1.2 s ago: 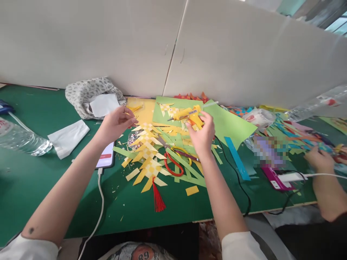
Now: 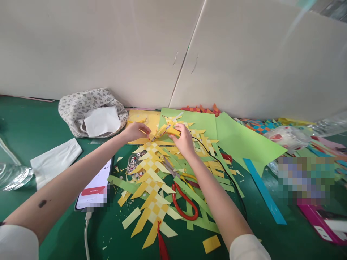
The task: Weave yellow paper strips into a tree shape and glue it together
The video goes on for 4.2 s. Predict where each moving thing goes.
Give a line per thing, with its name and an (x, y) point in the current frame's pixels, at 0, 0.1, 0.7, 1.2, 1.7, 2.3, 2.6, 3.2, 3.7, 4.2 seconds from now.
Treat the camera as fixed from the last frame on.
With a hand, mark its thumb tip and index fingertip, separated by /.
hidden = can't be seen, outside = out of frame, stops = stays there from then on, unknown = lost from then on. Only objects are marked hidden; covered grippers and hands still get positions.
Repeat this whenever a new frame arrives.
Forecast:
right hand: (170, 135)/(174, 127) (170, 136)/(175, 127) (170, 136)/(176, 128) (172, 134)/(180, 127) (172, 134)/(181, 127) (173, 134)/(181, 127) (173, 134)/(182, 126) (173, 133)/(182, 127) (172, 134)/(180, 126) (171, 135)/(176, 127)

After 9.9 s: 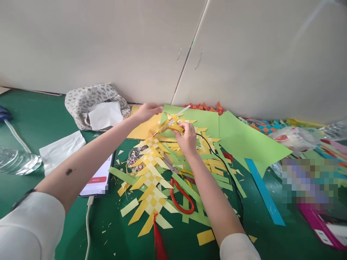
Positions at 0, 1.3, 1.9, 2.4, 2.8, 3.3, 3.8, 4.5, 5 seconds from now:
left hand: (164, 110)/(163, 111) (188, 115)/(187, 113) (186, 115)/(186, 117) (186, 116)/(186, 118) (186, 117)/(185, 118) (185, 117)/(185, 118) (185, 117)/(185, 118) (182, 117)/(187, 105) (148, 147)/(149, 144)

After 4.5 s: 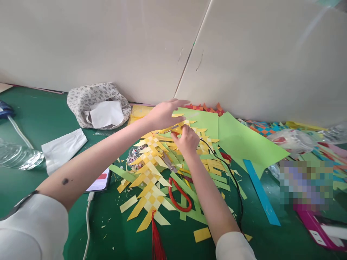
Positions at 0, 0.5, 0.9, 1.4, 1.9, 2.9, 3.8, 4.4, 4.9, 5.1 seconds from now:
left hand: (181, 117)/(187, 106) (148, 146)/(149, 143) (152, 150)/(153, 144) stops

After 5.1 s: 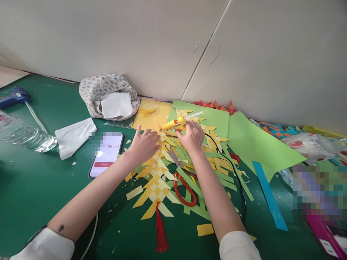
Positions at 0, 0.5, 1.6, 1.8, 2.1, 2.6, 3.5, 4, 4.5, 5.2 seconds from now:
yellow hot glue gun: (177, 123) (177, 122) (180, 122) (183, 121) (181, 123) (190, 120) (190, 128) stops
left hand: (160, 144)/(161, 138) (160, 144)/(161, 138) (160, 144)/(160, 138) (160, 144)/(160, 138) (160, 144)/(160, 138) (161, 141)/(161, 136) (118, 150)/(121, 144) (129, 167)/(129, 166) (130, 173)/(128, 172) (135, 173)/(130, 172)
right hand: (179, 128)/(183, 125) (180, 127)/(184, 125) (183, 128)/(187, 125) (184, 128)/(189, 125) (183, 128)/(187, 125) (189, 125)/(197, 125) (225, 158)/(232, 151) (182, 191)/(179, 192) (187, 184)/(185, 184) (166, 175)/(164, 169)

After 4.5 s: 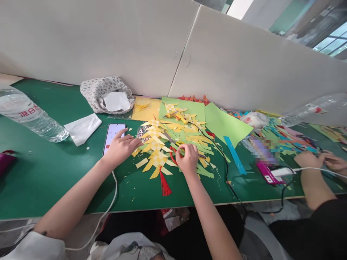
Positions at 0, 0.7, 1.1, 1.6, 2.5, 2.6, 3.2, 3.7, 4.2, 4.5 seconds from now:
left hand: (141, 143)/(137, 146) (143, 145)/(138, 147) (150, 150)/(144, 148) (151, 145)/(141, 143) (160, 154)/(148, 136) (158, 152)/(149, 136) (157, 150)/(149, 135) stops
right hand: (180, 151)/(179, 150) (165, 145)/(164, 142) (159, 145)/(162, 140) (159, 146)/(164, 141) (162, 146)/(165, 140) (161, 149)/(164, 140) (185, 145)/(191, 141) (158, 153)/(157, 146) (221, 139)/(219, 137) (216, 136)/(217, 134)

